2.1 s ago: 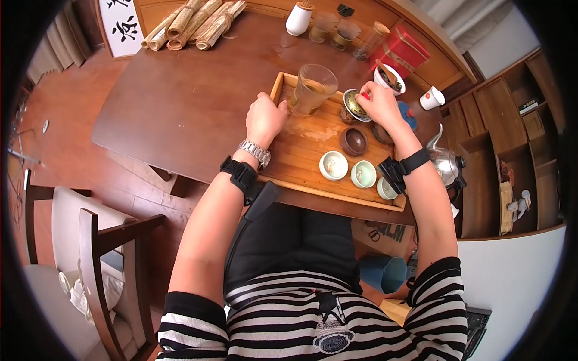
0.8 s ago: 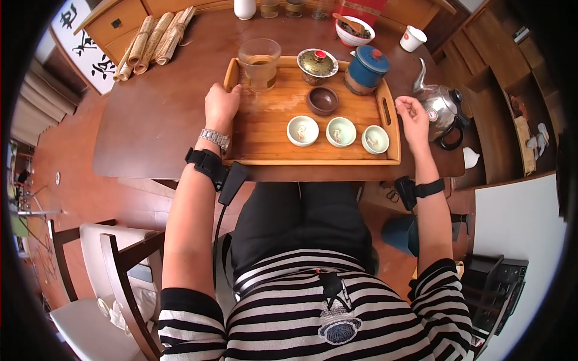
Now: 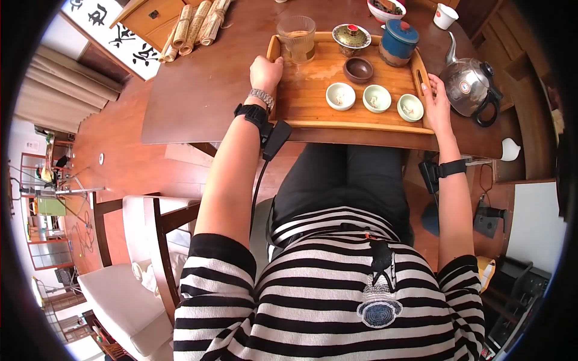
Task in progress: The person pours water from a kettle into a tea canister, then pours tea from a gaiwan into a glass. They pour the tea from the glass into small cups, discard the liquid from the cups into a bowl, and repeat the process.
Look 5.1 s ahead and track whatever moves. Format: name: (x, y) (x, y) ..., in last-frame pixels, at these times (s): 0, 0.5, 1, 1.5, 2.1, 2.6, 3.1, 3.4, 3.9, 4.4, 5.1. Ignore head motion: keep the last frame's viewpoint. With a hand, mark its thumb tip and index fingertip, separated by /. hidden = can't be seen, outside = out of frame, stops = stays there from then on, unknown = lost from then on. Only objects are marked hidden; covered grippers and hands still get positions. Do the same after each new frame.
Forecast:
patterned gaiwan lid with red knob: (351, 35) (351, 35) (351, 35) (351, 35) (351, 35) (351, 35) (357, 36) (357, 41) (356, 19) (304, 11) (301, 20)
left hand: (282, 59)/(269, 67) (283, 60)/(267, 66) (283, 60)/(267, 67) (282, 65)/(268, 71) (283, 65)/(268, 69) (294, 39)/(280, 27) (360, 32)/(354, 18) (357, 33)/(352, 22) (353, 9)/(348, 5) (283, 1)/outside (271, 12)/(281, 4)
right hand: (424, 84)/(428, 75) (424, 85)/(428, 76) (426, 85)/(429, 78) (412, 32)/(418, 24) (401, 29)/(407, 26) (401, 27)/(408, 25) (397, 33)/(407, 25) (395, 48)/(403, 22) (393, 50)/(401, 25) (394, 54)/(402, 26) (389, 49)/(391, 22)

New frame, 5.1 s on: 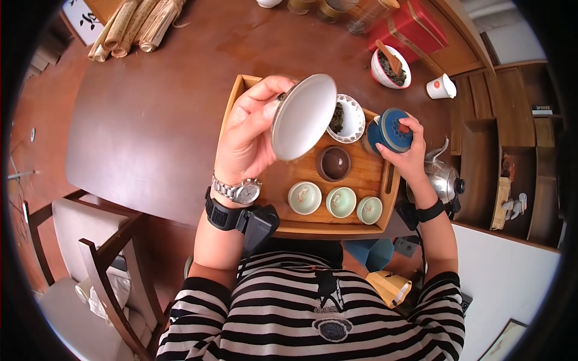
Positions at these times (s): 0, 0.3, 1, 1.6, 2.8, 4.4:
patterned gaiwan lid with red knob: (303, 117) (302, 108) (301, 102) (302, 101) (308, 100) (308, 100)
blue lidded ceramic tea canister: (389, 133) (384, 133) (372, 129) (363, 125) (360, 123) (360, 118)
left hand: (264, 104)/(287, 82) (259, 101)/(280, 77) (253, 97)/(274, 76) (257, 93)/(277, 74) (263, 91)/(282, 73) (262, 90)/(281, 73)
right hand: (378, 144)/(401, 119) (375, 148)/(389, 118) (374, 146)/(371, 112) (373, 142)/(360, 109) (373, 138)/(354, 104) (373, 134)/(352, 97)

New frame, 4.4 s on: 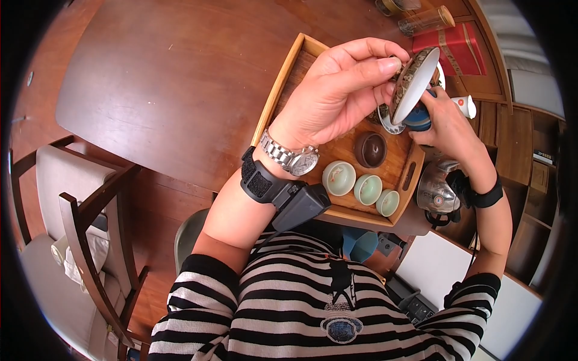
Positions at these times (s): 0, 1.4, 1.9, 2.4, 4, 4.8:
right hand: (420, 132)/(413, 94) (416, 116)/(405, 77) (414, 116)/(402, 75) (413, 122)/(399, 76) (417, 129)/(405, 85) (415, 119)/(400, 73)

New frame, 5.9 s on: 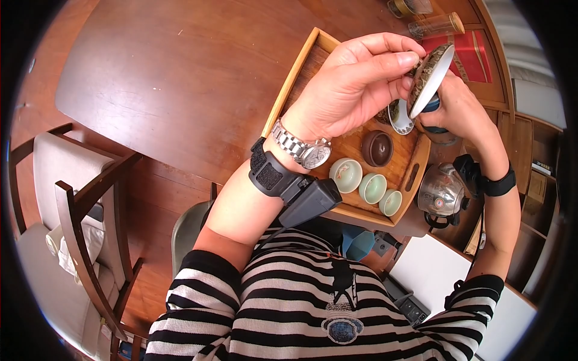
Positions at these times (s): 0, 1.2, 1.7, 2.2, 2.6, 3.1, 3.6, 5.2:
blue lidded ceramic tea canister: (433, 109) (427, 117) (430, 118) (426, 120) (424, 120) (428, 116) (434, 110) (429, 114)
right hand: (425, 113)/(411, 65) (426, 129)/(414, 84) (430, 129)/(415, 82) (426, 132)/(415, 89) (426, 132)/(411, 90) (427, 124)/(413, 81) (427, 113)/(418, 77) (423, 119)/(416, 88)

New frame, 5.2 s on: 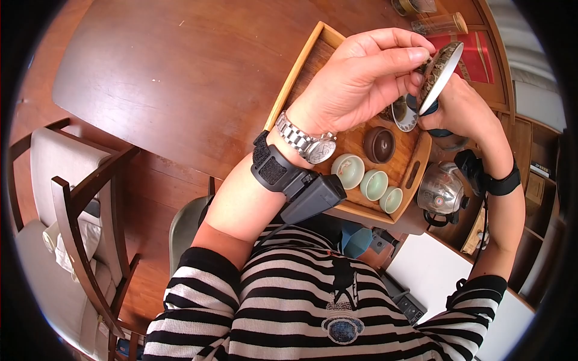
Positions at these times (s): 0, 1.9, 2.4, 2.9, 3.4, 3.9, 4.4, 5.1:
patterned gaiwan lid with red knob: (441, 78) hidden (440, 78) (440, 77) (440, 78) (438, 79) (435, 84) (447, 131)
blue lidded ceramic tea canister: (433, 112) (429, 114) (429, 114) (428, 114) (428, 114) (439, 125) (440, 134) (441, 143)
right hand: (427, 117)/(421, 85) (429, 120)/(422, 86) (428, 122)/(421, 85) (428, 121)/(419, 85) (427, 123)/(419, 85) (433, 135)/(446, 102) (432, 137)/(457, 125) (428, 149)/(453, 133)

